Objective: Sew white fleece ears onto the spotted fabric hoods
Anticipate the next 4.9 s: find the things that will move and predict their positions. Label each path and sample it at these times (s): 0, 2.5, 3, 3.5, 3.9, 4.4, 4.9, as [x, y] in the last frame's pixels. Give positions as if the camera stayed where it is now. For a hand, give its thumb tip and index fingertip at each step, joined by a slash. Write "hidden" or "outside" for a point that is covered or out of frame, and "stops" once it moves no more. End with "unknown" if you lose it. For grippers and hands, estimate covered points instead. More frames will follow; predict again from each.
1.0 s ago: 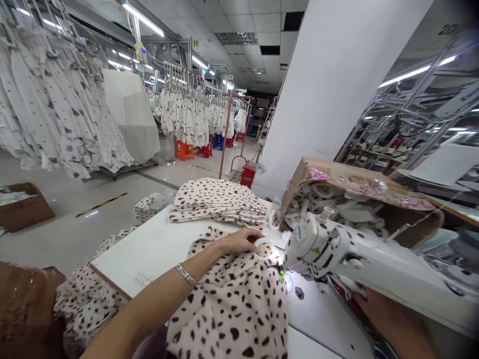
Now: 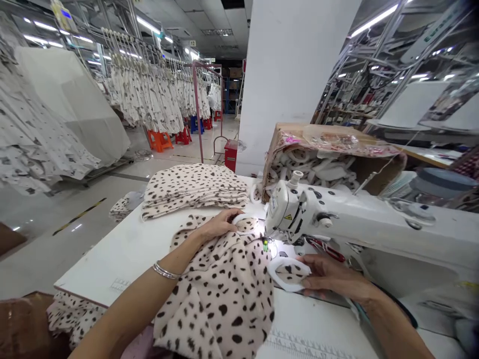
spotted fabric hood: [221, 294] [227, 272] [227, 274] [228, 280] [224, 258] [228, 253] [226, 256]
white fleece ear: [290, 272] hidden hidden [308, 266] [257, 261] [263, 263] [265, 266]
left hand: [242, 231]/[248, 221] [238, 211]/[242, 215] [240, 211]/[243, 215] [258, 240]/[264, 233] [257, 260]/[259, 258] [267, 260]/[265, 263] [269, 261]/[269, 257]

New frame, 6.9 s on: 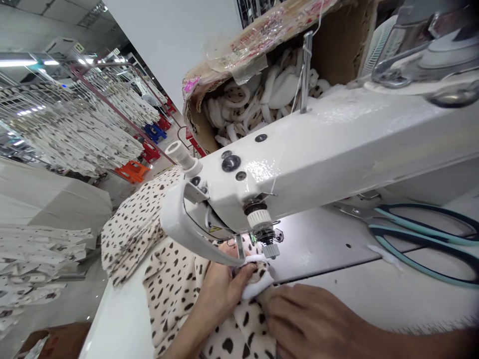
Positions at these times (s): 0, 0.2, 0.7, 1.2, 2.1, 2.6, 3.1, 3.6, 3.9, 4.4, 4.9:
spotted fabric hood: [202, 304] [201, 302] [200, 302] [201, 305] [198, 300] [200, 304] [202, 308] [198, 294] [199, 301] [197, 300] [205, 293]
white fleece ear: [255, 276] [255, 272] [255, 278] [249, 280] [255, 278] [249, 276] [253, 278] [251, 265] [252, 278] [250, 279] [251, 259]
left hand: [252, 260]/[256, 258] [252, 260]/[254, 262] [251, 260]/[251, 260] [250, 255]/[251, 257] [248, 260]/[251, 253] [247, 261]/[249, 267] [246, 262]/[249, 265] [256, 289]/[260, 278] [258, 292]/[261, 276] [249, 291]/[261, 279] [247, 270]/[258, 264]
right hand: [276, 325]/[273, 326] [287, 294]/[263, 284] [280, 297]/[264, 284] [284, 298]/[261, 283] [274, 312]/[276, 326] [271, 286]/[256, 279] [272, 288]/[264, 292] [269, 291]/[257, 288] [267, 321]/[256, 322] [271, 318]/[254, 307] [277, 283]/[255, 269]

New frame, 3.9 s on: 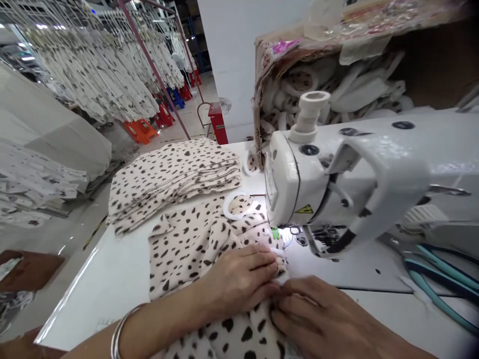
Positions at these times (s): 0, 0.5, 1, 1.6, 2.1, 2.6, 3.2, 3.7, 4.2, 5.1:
spotted fabric hood: [213, 274] [212, 273] [218, 268] [217, 272] [217, 274] [218, 271] [212, 264] [211, 270] [215, 270] [221, 268]
white fleece ear: [275, 269] [272, 270] [273, 251] [270, 253] [270, 251] [269, 252] [270, 248] [274, 250] [276, 244] [278, 256]
red thread snips: [390, 223] [390, 223] [390, 223] [390, 223] [390, 223] [390, 223] [390, 223] hidden hidden [306, 321]
left hand: [282, 285]/[285, 270] [270, 281]/[284, 273] [271, 260]/[284, 257] [268, 256]/[278, 253] [267, 252]/[275, 254] [267, 252]/[275, 252] [267, 249]/[280, 245] [269, 250]/[279, 249] [273, 254]/[276, 248] [279, 253]/[283, 254]
right hand: [289, 315]/[272, 311] [293, 313]/[273, 297] [294, 281]/[275, 261] [297, 279]/[272, 257] [291, 274]/[271, 254] [288, 276]/[270, 255] [287, 266]/[272, 252] unknown

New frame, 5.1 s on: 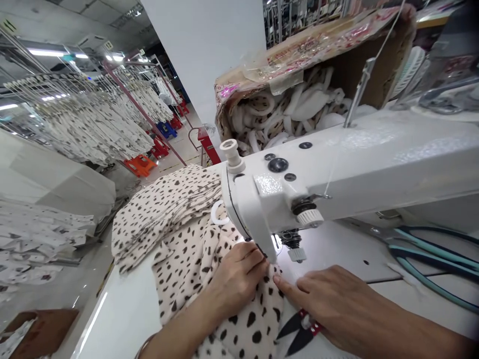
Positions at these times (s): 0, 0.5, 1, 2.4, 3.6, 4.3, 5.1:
white fleece ear: [268, 267] [249, 248] [250, 249] [251, 245] [246, 239] [245, 239] [244, 235]
red thread snips: [301, 330] hidden hidden [331, 243] stops
left hand: [267, 265]/[273, 264] [261, 269]/[275, 260] [265, 270]/[274, 260] [263, 260]/[264, 261] [264, 255]/[261, 262] [260, 251]/[261, 256] [250, 250]/[263, 243]
right hand: [324, 306]/[277, 284] [302, 256]/[295, 254] [301, 251]/[308, 263] [283, 277]/[269, 260] [277, 300]/[259, 292] [280, 292]/[258, 284] [300, 273]/[278, 273]

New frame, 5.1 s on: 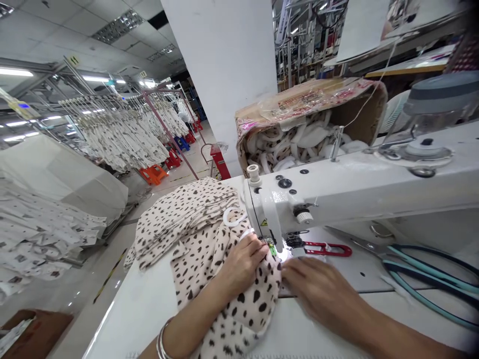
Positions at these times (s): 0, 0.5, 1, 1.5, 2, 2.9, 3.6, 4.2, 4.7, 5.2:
spotted fabric hood: [227, 284] [201, 321] [183, 347] [182, 356] [202, 350] outside outside outside outside outside
white fleece ear: [254, 239] [247, 305] outside outside outside outside [250, 352] outside outside outside
left hand: [260, 252]/[272, 248] [239, 338]/[254, 321] outside outside outside/[215, 330] outside outside outside outside outside
right hand: [303, 274]/[284, 274] [329, 239]/[323, 248] [286, 318]/[261, 315] outside/[231, 341] [235, 357]/[242, 356] [296, 342]/[298, 318] outside outside outside outside

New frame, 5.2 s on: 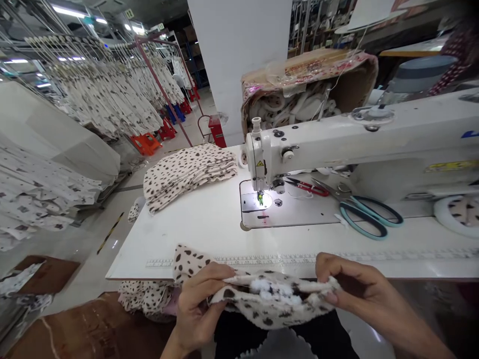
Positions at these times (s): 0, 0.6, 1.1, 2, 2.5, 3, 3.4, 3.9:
spotted fabric hood: [262, 297] [280, 302] [239, 279] [200, 240] [240, 201] [234, 212] [236, 216] [244, 219]
white fleece ear: [275, 293] [284, 289] [253, 277] [216, 263] [228, 242] [236, 225] [236, 227] [248, 234]
left hand: [226, 294]/[233, 293] [217, 297]/[229, 301] [202, 237]/[215, 237] [233, 219]/[239, 210] unknown
right hand: [320, 287]/[321, 291] [340, 287]/[342, 286] [282, 264]/[283, 269] [232, 281]/[232, 246] [242, 236]/[244, 225] [253, 246]/[259, 212] [258, 232]/[254, 209] [270, 223]/[262, 224]

